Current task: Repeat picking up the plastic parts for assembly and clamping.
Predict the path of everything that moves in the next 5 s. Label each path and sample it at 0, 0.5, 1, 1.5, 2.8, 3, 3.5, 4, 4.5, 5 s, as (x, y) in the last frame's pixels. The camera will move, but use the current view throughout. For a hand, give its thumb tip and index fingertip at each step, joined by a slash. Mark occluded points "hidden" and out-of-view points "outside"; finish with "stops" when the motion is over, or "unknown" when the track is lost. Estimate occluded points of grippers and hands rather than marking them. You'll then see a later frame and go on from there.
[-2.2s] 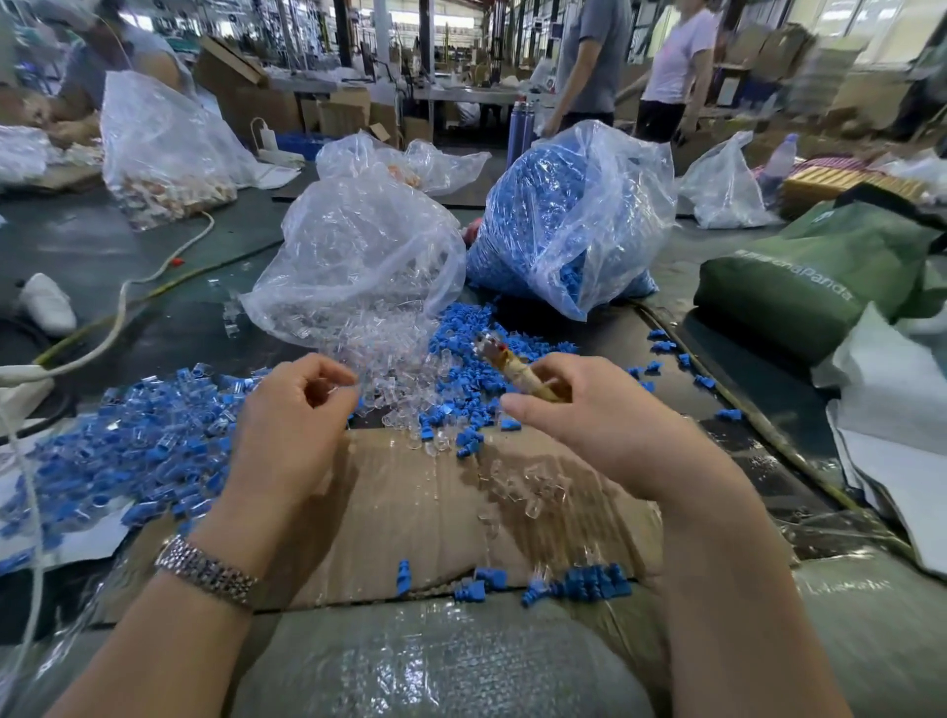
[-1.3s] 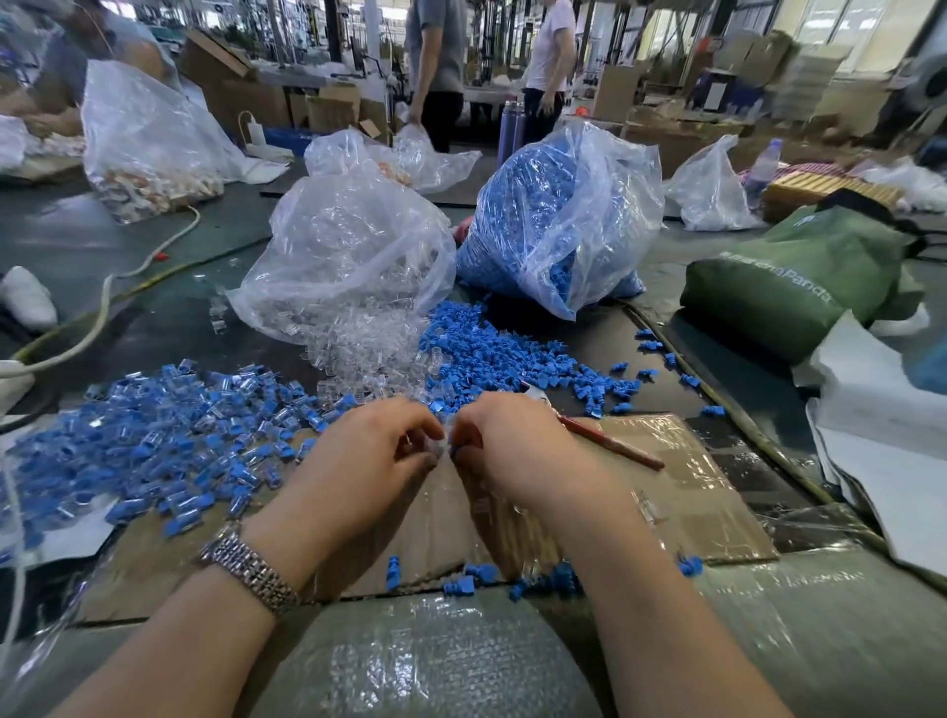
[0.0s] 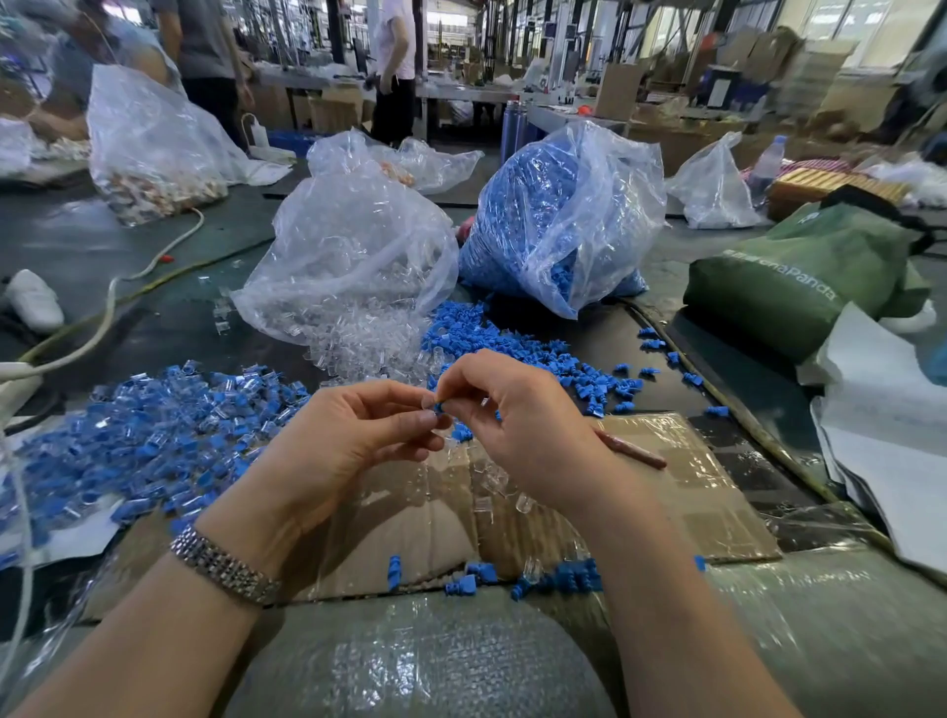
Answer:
metal pliers with reddish taped handles: (598, 434) (553, 410) (544, 410) (497, 398) (551, 390) (553, 416) (598, 432) (598, 432) (598, 432) (571, 419)
small blue plastic insert: (438, 407) (434, 398) (431, 404) (405, 357) hidden hidden hidden hidden hidden hidden
small clear plastic housing: (429, 406) (422, 393) (419, 392) (411, 369) hidden hidden hidden hidden hidden hidden
small blue plastic insert: hidden hidden hidden hidden hidden hidden (464, 435) (467, 426) (445, 404) (444, 403)
small clear plastic housing: hidden hidden hidden hidden hidden hidden hidden (456, 426) (435, 405) (431, 405)
left hand: (429, 426)/(439, 410) (423, 414)/(434, 400) (416, 408)/(425, 392) (394, 378)/(404, 356) (290, 394)/(297, 398) (364, 407)/(380, 394) (465, 459)/(461, 448) (452, 433)/(455, 426) (437, 421)/(442, 413) (434, 422)/(445, 404)
right hand: (451, 405)/(444, 404) (526, 415)/(568, 409) (549, 429)/(566, 435) (472, 416)/(492, 458) (525, 405)/(561, 411) (528, 425)/(564, 427) (463, 429)/(453, 426) (475, 427)/(467, 425) (456, 401)/(454, 403) (478, 380)/(489, 365)

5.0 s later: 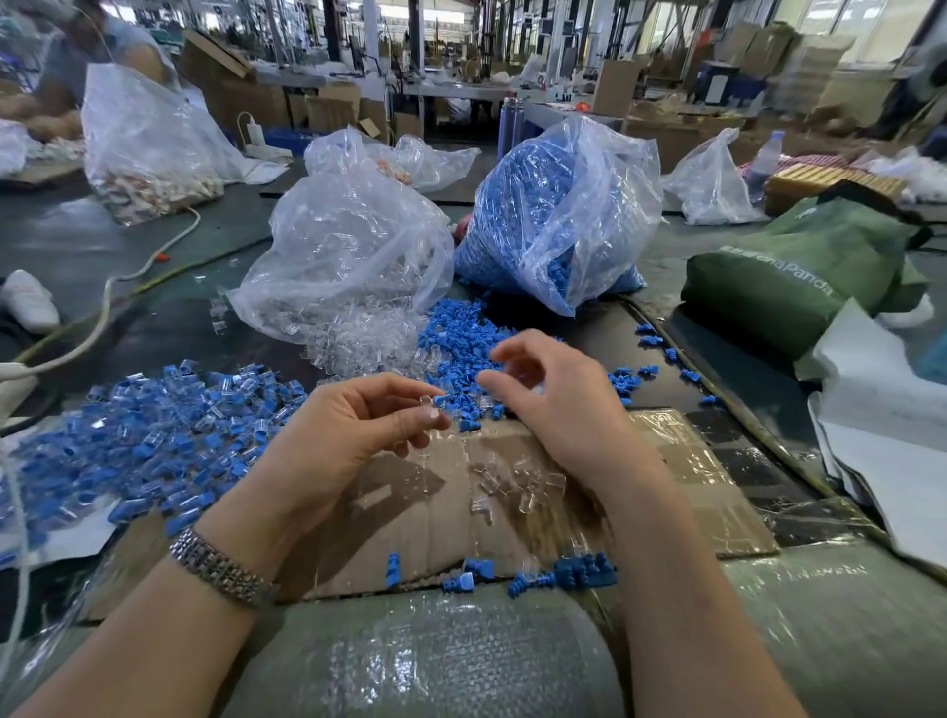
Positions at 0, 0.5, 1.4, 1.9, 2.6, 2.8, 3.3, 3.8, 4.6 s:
metal pliers with reddish taped handles: (569, 416) (540, 402) (460, 407) (455, 406) (547, 415) (558, 419) (600, 434) stops
small blue plastic insert: (441, 401) (427, 384) (414, 368) (408, 372) hidden hidden hidden hidden hidden
small clear plastic housing: (428, 403) (419, 391) (404, 377) (402, 381) hidden hidden hidden hidden hidden
small clear plastic housing: hidden hidden hidden hidden hidden hidden (421, 437) (419, 406) (419, 393)
left hand: (431, 420)/(442, 402) (414, 399)/(429, 382) (410, 390)/(422, 368) (407, 386)/(413, 365) (345, 406)/(354, 405) (396, 415)/(414, 407) (416, 437)/(427, 432) (410, 416)/(418, 405) (418, 418)/(427, 395)
right hand: (475, 378)/(487, 362) (539, 421)/(562, 437) (445, 425)/(468, 456) (432, 417)/(461, 456) (525, 425)/(566, 425) (498, 408)/(522, 384) (462, 422)/(470, 419) (450, 389)/(452, 389) (439, 393)/(437, 397)

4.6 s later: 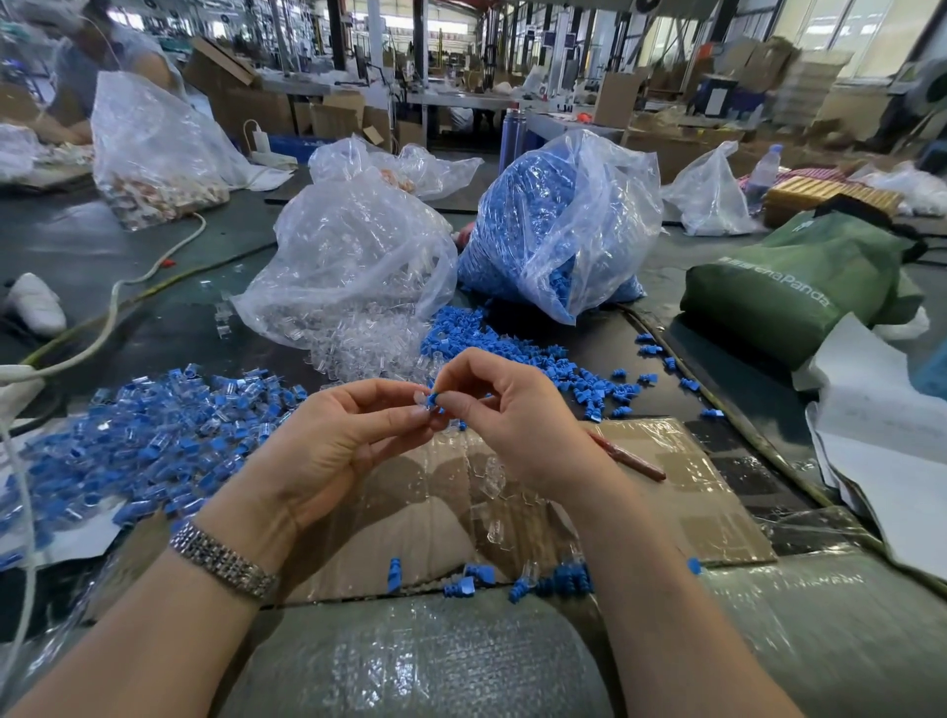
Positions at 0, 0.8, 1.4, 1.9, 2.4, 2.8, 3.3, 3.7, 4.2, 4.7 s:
metal pliers with reddish taped handles: (598, 440) (535, 422) (478, 397) (446, 400) (455, 408) (498, 378) (545, 420) (540, 414) (617, 449) (617, 449)
small blue plastic insert: (432, 401) (424, 392) (404, 364) (407, 368) (410, 378) hidden hidden hidden hidden hidden
small clear plastic housing: (422, 400) (411, 391) (408, 376) (401, 378) (406, 387) hidden hidden hidden hidden hidden
small clear plastic housing: hidden hidden hidden hidden hidden hidden hidden hidden (445, 455) (426, 414)
left hand: (421, 424)/(430, 402) (410, 412)/(419, 396) (394, 386)/(401, 364) (396, 388)/(401, 364) (406, 394)/(413, 377) (346, 378)/(351, 370) (405, 424)/(428, 391) (439, 440)/(464, 428) (445, 470)/(446, 446) (420, 428)/(433, 404)
right hand: (442, 399)/(440, 403) (528, 438)/(555, 440) (462, 415)/(485, 450) (436, 416)/(454, 451) (419, 408)/(457, 457) (465, 398)/(490, 413) (531, 432)/(566, 429) (512, 423)/(541, 394) (464, 453)/(463, 453) (457, 396)/(457, 404)

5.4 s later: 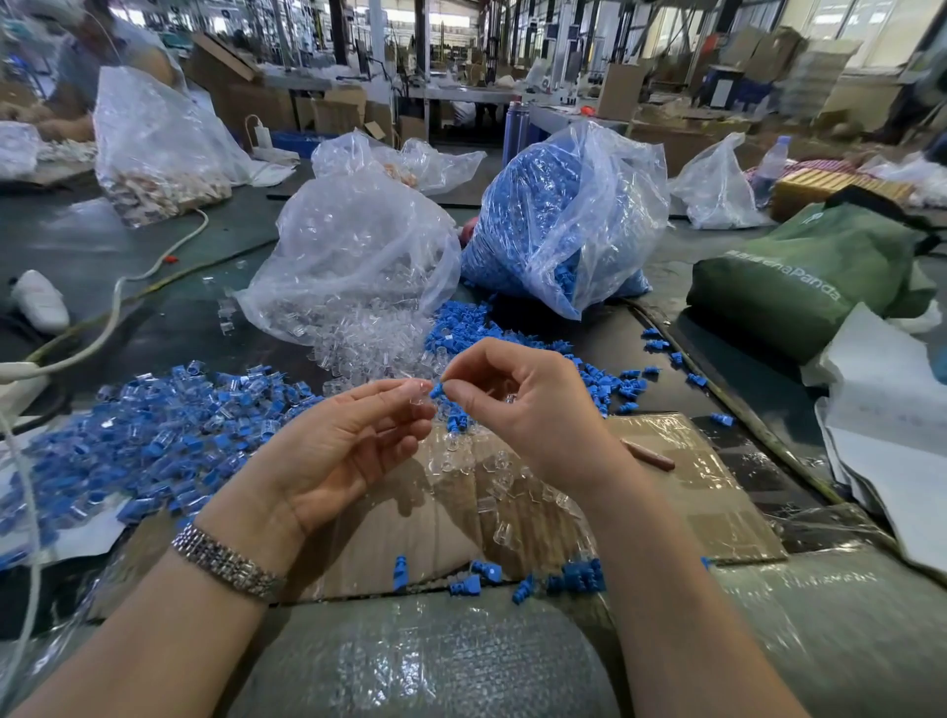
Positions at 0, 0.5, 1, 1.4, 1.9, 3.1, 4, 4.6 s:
metal pliers with reddish taped handles: (627, 447) (627, 447) (627, 447) (550, 417) (527, 383) (464, 416) (541, 418) (649, 453)
small blue plastic insert: (436, 389) (437, 401) (438, 399) (430, 393) (404, 356) (424, 377) hidden hidden
small clear plastic housing: (420, 391) (428, 395) (427, 399) (419, 396) (397, 367) (417, 385) hidden hidden
left hand: (418, 393)/(433, 389) (426, 420)/(440, 403) (426, 419)/(440, 401) (422, 411)/(433, 389) (397, 383)/(407, 360) (417, 391)/(421, 368) (422, 414)/(453, 381) (448, 461)/(479, 441)
right hand: (449, 390)/(447, 390) (447, 403)/(442, 400) (449, 402)/(445, 385) (539, 431)/(573, 433) (508, 402)/(531, 437) (431, 416)/(474, 457) (526, 426)/(561, 421) (492, 412)/(479, 418)

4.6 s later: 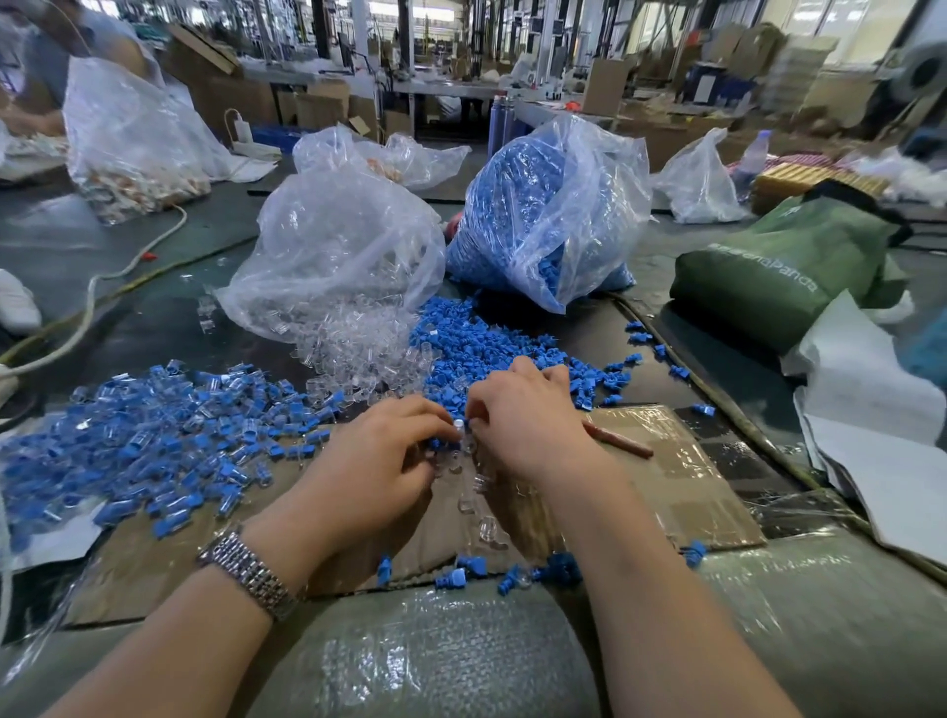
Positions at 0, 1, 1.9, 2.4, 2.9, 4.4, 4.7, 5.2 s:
metal pliers with reddish taped handles: (592, 429) (592, 429) (592, 429) (592, 429) (592, 429) (511, 366) (449, 386) (444, 397)
small blue plastic insert: hidden hidden hidden (428, 405) (426, 390) (392, 353) (393, 350) (396, 363)
small clear plastic housing: hidden hidden (418, 414) (416, 411) (417, 393) (398, 364) (389, 362) (392, 372)
left hand: (433, 455)/(464, 436) (428, 441)/(445, 420) (435, 434)/(420, 412) (433, 430)/(420, 391) (419, 410)/(432, 386) (380, 371)/(393, 351) (383, 368)/(391, 346) (393, 378)/(399, 354)
right hand: (477, 406)/(464, 413) (473, 376)/(474, 379) (450, 384)/(451, 388) (434, 403)/(432, 405) (435, 391)/(435, 393) (500, 385)/(524, 415) (442, 406)/(469, 439) (406, 401)/(446, 437)

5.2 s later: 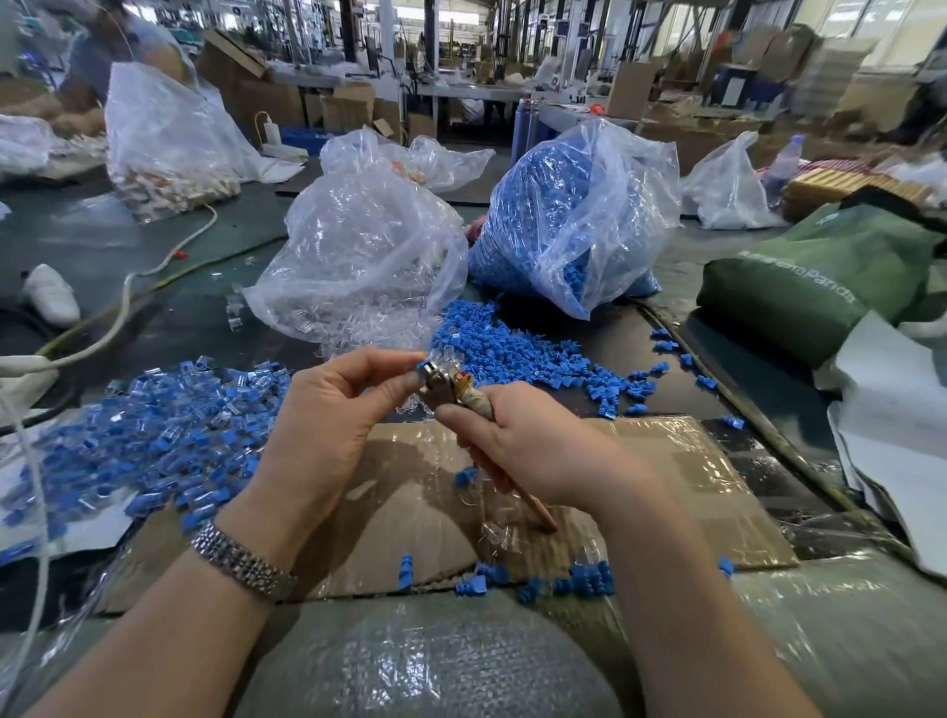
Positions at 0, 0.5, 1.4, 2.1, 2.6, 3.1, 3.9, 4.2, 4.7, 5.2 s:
metal pliers with reddish taped handles: (473, 404) (563, 388) (667, 470) (667, 470) (667, 470) (667, 470) (667, 470) (559, 415) (540, 391) (481, 403)
small blue plastic insert: hidden hidden hidden hidden (453, 390) (454, 385) (447, 398) (446, 388) (419, 361) (423, 361)
small clear plastic housing: hidden hidden hidden hidden (438, 385) (439, 383) (439, 400) (433, 388) (425, 374) (411, 368)
left hand: (418, 382)/(425, 358) (330, 390)/(337, 394) (439, 434)/(470, 413) (454, 440)/(461, 433) (435, 413)/(441, 393) (438, 414)/(443, 394) (445, 416)/(454, 393) (439, 405)/(448, 379) (412, 387)/(421, 367) (416, 386)/(423, 360)
right hand: (431, 405)/(469, 443) (543, 403)/(577, 416) (453, 463)/(461, 461) (491, 386)/(495, 387) (462, 386)/(463, 386) (462, 384)/(460, 384) (455, 401)/(453, 401) (525, 421)/(573, 404) (535, 412)/(554, 434) (461, 425)/(477, 455)

